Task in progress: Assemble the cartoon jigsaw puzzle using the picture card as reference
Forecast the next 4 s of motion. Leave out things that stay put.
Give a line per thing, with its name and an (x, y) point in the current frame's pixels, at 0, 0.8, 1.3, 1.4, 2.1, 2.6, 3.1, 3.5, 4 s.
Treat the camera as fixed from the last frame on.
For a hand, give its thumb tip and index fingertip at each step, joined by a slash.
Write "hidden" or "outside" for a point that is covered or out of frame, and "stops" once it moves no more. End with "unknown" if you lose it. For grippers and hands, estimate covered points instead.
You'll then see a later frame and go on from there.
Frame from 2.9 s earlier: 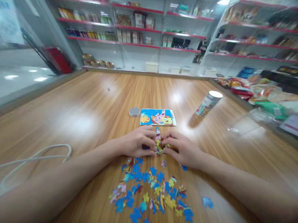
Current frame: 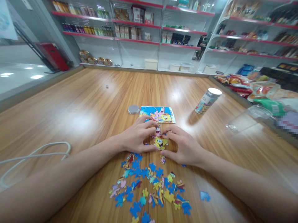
small pink and yellow puzzle piece: (163, 159) (164, 159) (167, 157) (168, 155) (166, 155) (166, 155) (166, 154) (167, 151) (166, 147)
left hand: (157, 150)/(156, 138) (157, 149)/(156, 138) (157, 149)/(155, 138) (158, 149)/(155, 137) (159, 146)/(161, 141) (157, 149)/(162, 147) stops
right hand: (162, 153)/(161, 139) (167, 160)/(163, 158) (170, 159)/(170, 157) (170, 156)/(170, 154) (164, 149)/(163, 149) (170, 155)/(171, 153) (171, 153)/(170, 152) (169, 150)/(168, 148) (168, 146)/(168, 143)

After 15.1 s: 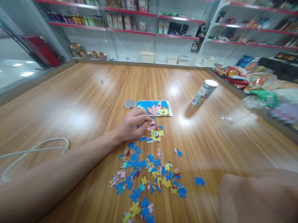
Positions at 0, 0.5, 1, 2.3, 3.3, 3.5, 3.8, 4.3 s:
yellow and red striped puzzle piece: (160, 182) (160, 182) (160, 182) (158, 115) (155, 119) stops
left hand: (148, 121)/(152, 123) (148, 121)/(152, 123) (149, 122)/(153, 124) (153, 131)/(157, 130) (153, 131)/(156, 131) (153, 131)/(157, 128) (155, 138)/(158, 124) (154, 135)/(154, 127)

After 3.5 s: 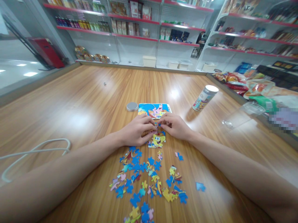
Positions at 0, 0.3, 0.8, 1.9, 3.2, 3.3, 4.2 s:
left hand: (154, 134)/(158, 131) (156, 141)/(159, 128) (155, 139)/(155, 130) (155, 142)/(158, 129) (148, 128)/(153, 132) (150, 130)/(155, 132) (156, 133)/(156, 132)
right hand: (163, 125)/(158, 124) (162, 127)/(157, 125) (159, 138)/(155, 125) (159, 137)/(155, 125) (157, 134)/(156, 128) (157, 132)/(156, 128) (159, 132)/(158, 134)

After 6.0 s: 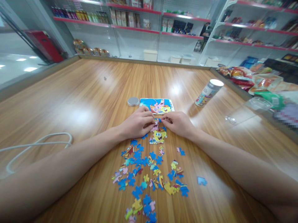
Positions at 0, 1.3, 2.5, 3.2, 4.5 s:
left hand: (154, 126)/(154, 127) (155, 126)/(154, 127) (158, 138)/(159, 127) (152, 125)/(159, 120) (146, 120)/(153, 123)
right hand: (164, 120)/(162, 122) (163, 120)/(162, 122) (163, 130)/(164, 127) (169, 119)/(166, 118) (166, 156)/(168, 150)

